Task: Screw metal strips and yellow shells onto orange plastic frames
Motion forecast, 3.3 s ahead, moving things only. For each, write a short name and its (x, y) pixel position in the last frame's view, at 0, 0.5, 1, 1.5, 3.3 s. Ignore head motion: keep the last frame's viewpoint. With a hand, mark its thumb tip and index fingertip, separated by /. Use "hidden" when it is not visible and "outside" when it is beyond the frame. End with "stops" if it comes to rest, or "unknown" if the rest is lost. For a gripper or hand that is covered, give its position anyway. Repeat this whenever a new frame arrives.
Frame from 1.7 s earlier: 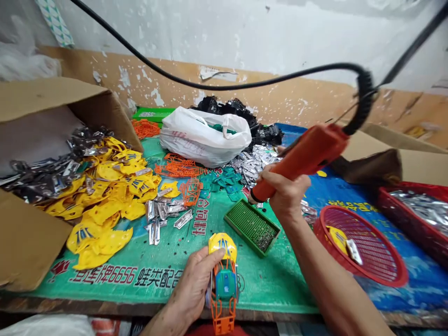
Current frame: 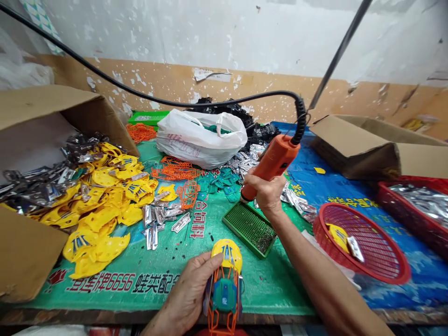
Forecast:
orange electric screwdriver: (270, 167) hidden hidden hidden (298, 190)
left hand: (227, 254)/(234, 258) (222, 252)/(230, 255) (222, 254)/(226, 259) (221, 254)/(225, 259) (214, 252)/(216, 252)
right hand: (246, 174)/(252, 173) (264, 215)/(278, 173) (254, 233)/(265, 197) (245, 233)/(259, 188) (258, 186)/(267, 180)

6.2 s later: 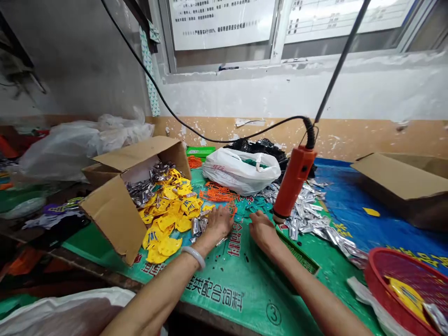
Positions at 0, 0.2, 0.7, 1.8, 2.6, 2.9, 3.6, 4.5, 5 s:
orange plastic frame: (232, 211) (229, 211) (227, 205) (247, 278) (240, 277) (244, 275) (244, 274) (247, 274) (249, 276)
left hand: (236, 217)/(232, 211) (224, 213)/(221, 207) (231, 207)/(229, 201) (246, 251)/(248, 253) (244, 267)/(248, 262) (247, 265)/(249, 258) (250, 268)/(248, 255) (245, 267)/(245, 255) (264, 288)/(259, 269)
right hand: (245, 224)/(247, 219) (238, 215)/(239, 209) (236, 213)/(238, 208) (258, 251)/(251, 245) (251, 287)/(242, 267) (250, 291)/(252, 268) (244, 289)/(247, 265) (248, 289)/(249, 268) (251, 295)/(252, 266)

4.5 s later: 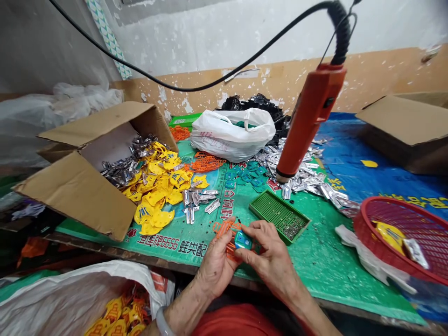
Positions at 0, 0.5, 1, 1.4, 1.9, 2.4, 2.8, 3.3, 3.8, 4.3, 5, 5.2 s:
orange electric screwdriver: (309, 121) (309, 121) (309, 121) (301, 131) (316, 159) (317, 162) (317, 162) (347, 153) (351, 160) (341, 162) (342, 165) (345, 168)
orange plastic frame: (234, 237) (236, 239) (253, 254) (251, 250) (254, 250) (254, 250) (254, 249) (262, 252) (256, 263) (257, 260) (257, 255) (259, 255)
teal plastic roof piece: (243, 241) (245, 245) (255, 253) (252, 246) (254, 247) (254, 246) (254, 245) (262, 250) (249, 258) (253, 255) (255, 254) (257, 254)
left hand: (233, 231)/(235, 220) (251, 247)/(247, 230) (258, 251)/(255, 229) (253, 243)/(251, 227) (256, 242)/(252, 228) (254, 242)/(252, 229) (255, 241)/(252, 230) (264, 251)/(264, 226) (246, 259)/(255, 219) (253, 258)/(259, 220) (257, 256)/(260, 220) (259, 257)/(261, 219)
right hand: (237, 249)/(237, 231) (240, 253)/(240, 229) (282, 157)/(305, 117) (269, 157)/(276, 141) (283, 173)/(288, 173) (283, 175)/(289, 176) (283, 175)/(289, 176) (292, 174)/(299, 172) (293, 187)/(298, 157) (288, 191)/(295, 158) (280, 194)/(292, 153) (277, 194)/(292, 154)

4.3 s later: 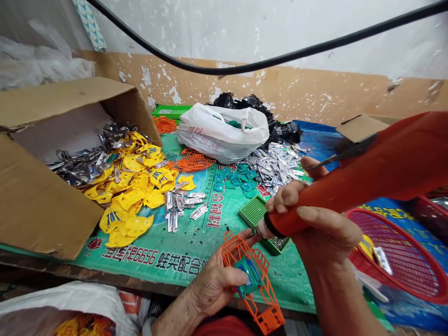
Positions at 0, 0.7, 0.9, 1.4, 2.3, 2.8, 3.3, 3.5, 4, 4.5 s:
orange electric screwdriver: (354, 181) (353, 184) (355, 187) (356, 187) (351, 238) (349, 242) (348, 240) (345, 240) (395, 185) (310, 165)
orange plastic frame: (252, 282) (252, 276) (253, 275) (248, 270) (241, 259) (243, 260) (244, 263) (246, 263) (237, 258) (240, 262)
teal plastic roof piece: (247, 276) (249, 274) (251, 273) (249, 265) (248, 261) (248, 259) (246, 261) (246, 261) (240, 256) (243, 259)
left hand: (249, 281)/(254, 232) (253, 278)/(253, 232) (255, 279)/(254, 231) (252, 266)/(243, 229) (255, 265)/(247, 233) (256, 265)/(247, 234) (255, 266)/(251, 237) (260, 263)/(257, 244) (247, 256)/(241, 237) (248, 254)/(245, 249)
right hand: (299, 211)/(309, 174) (288, 212)/(303, 167) (284, 212)/(302, 166) (289, 208)/(312, 164) (306, 249)/(322, 191) (299, 258)/(317, 200) (280, 258)/(299, 209) (265, 255)/(278, 216) (307, 203)/(327, 172) (276, 176)/(282, 176)

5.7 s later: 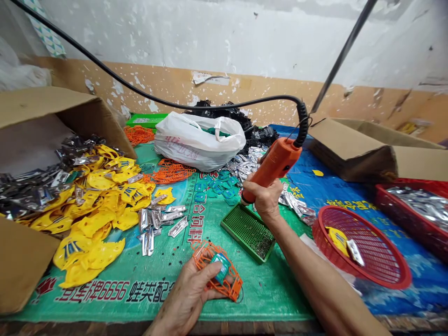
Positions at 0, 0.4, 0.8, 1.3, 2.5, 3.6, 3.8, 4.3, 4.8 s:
orange electric screwdriver: (271, 169) (278, 167) (297, 178) (290, 198) (290, 203) (302, 217) (300, 216) (292, 218) (299, 222)
orange plastic frame: (218, 271) (217, 274) (214, 276) (216, 280) (215, 276) (215, 272) (214, 272) stops
teal plastic roof piece: (221, 267) (219, 269) (216, 265) (216, 269) (216, 271) (212, 262) stops
left hand: (223, 261)/(221, 255) (220, 258)/(207, 239) (217, 255)/(217, 236) (219, 263)/(222, 257) (221, 264)/(226, 263) (213, 255)/(207, 239) (213, 255)/(208, 240) (212, 256)/(209, 241) (212, 256)/(210, 242)
right hand: (244, 181)/(249, 180) (247, 180)/(252, 179) (251, 204)/(254, 189) (241, 231)/(246, 183) (239, 242)/(246, 196) (248, 246)/(264, 196) (243, 247)/(259, 193) (236, 249)/(253, 198) (234, 253)/(245, 208)

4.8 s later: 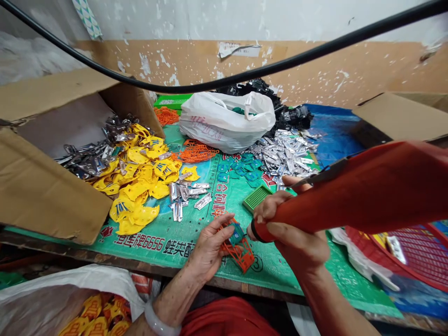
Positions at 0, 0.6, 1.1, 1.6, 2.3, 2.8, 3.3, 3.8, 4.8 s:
orange electric screwdriver: (346, 196) (402, 163) (343, 163) (344, 165) (344, 162) (333, 161) (335, 162) (372, 183) (339, 197)
teal plastic roof piece: (236, 234) (238, 236) (242, 238) (243, 238) (243, 237) (243, 236) (245, 234) (245, 231) (242, 230)
left hand: (237, 227)/(233, 216) (242, 229)/(237, 222) (245, 230)/(241, 224) (244, 229)/(241, 224) (243, 229)/(241, 224) (241, 227)/(241, 224) (244, 230)/(235, 212) stops
right hand: (266, 221)/(278, 182) (305, 186)/(325, 162) (294, 175)/(301, 176) (295, 176)/(302, 177) (292, 173)/(298, 174) (288, 172)/(293, 176) (292, 171)/(296, 173) (302, 201)/(318, 189) (271, 223)/(290, 176)

